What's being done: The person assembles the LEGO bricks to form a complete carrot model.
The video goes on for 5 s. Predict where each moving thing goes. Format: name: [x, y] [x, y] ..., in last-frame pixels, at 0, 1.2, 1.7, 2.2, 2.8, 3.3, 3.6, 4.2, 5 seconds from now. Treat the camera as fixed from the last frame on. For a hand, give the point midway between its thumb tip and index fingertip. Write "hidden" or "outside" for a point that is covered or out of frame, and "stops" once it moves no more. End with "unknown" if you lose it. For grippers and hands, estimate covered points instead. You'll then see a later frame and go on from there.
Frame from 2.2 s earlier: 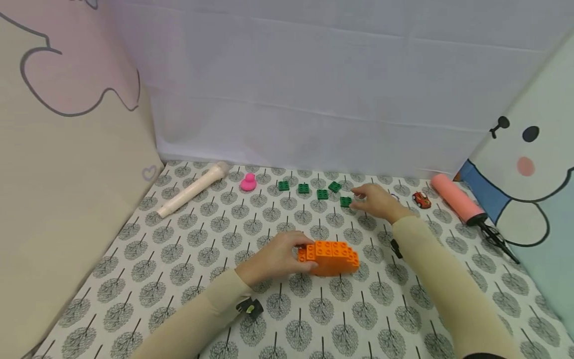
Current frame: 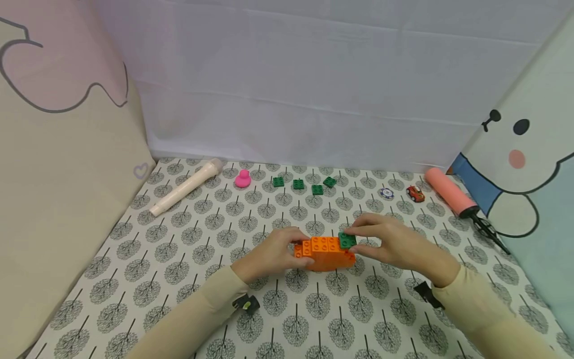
green square LEGO brick: [329, 182] [329, 182] [329, 182] [329, 182] [330, 182] [329, 181] [333, 176] [332, 225] [329, 240]
right hand: [348, 242] [344, 242] [349, 194] [340, 179] [330, 183] [331, 183] [335, 179] [335, 228] [331, 243]

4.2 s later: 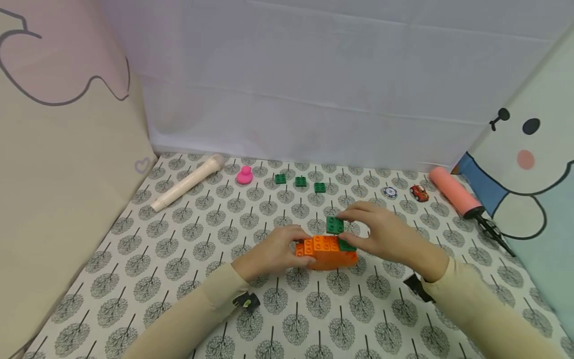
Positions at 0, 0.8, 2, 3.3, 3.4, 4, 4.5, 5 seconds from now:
green square LEGO brick: [335, 225] [332, 241] stops
green square LEGO brick: [280, 178] [280, 178] [280, 178] [280, 178] [280, 178] [280, 179] [281, 180] [302, 208]
left hand: [313, 253] [314, 254] [313, 254] [290, 197] [283, 186] [280, 179] [281, 184] [303, 211]
right hand: [337, 228] [333, 243] [327, 244] [337, 246] stops

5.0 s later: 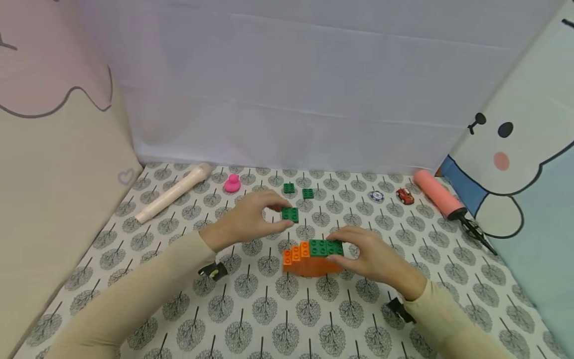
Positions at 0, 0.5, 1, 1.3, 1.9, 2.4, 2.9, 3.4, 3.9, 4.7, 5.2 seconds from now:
green square LEGO brick: [290, 214] [300, 246] stops
green square LEGO brick: [289, 187] [289, 187] [289, 187] [289, 187] [289, 187] [289, 187] [289, 187] [290, 188] [288, 185] [289, 230] [293, 246]
left hand: [290, 217] [301, 249] [302, 249] [302, 249] [302, 249] [292, 213] [284, 184] [287, 187] [285, 184] [285, 231] [290, 248]

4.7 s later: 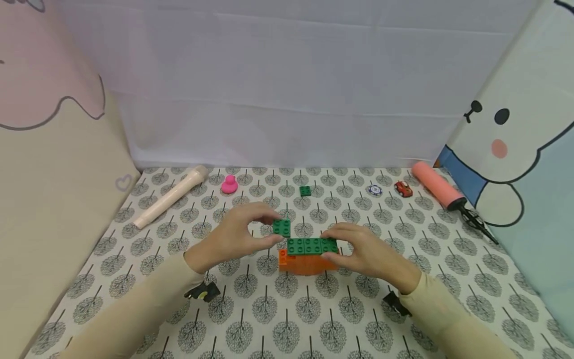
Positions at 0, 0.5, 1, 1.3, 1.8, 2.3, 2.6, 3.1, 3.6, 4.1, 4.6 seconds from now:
green square LEGO brick: [282, 228] [287, 245] [286, 245] [286, 245] [284, 244] stops
green square LEGO brick: [305, 190] [305, 190] [305, 190] [305, 190] [305, 190] [305, 190] [305, 190] [305, 190] [316, 195] [338, 238] [333, 244]
left hand: [280, 230] [286, 246] stops
right hand: [319, 249] [320, 249] [319, 249] [319, 249] [320, 223] [316, 191] [308, 190] [306, 191] [322, 200] [345, 242] [339, 246]

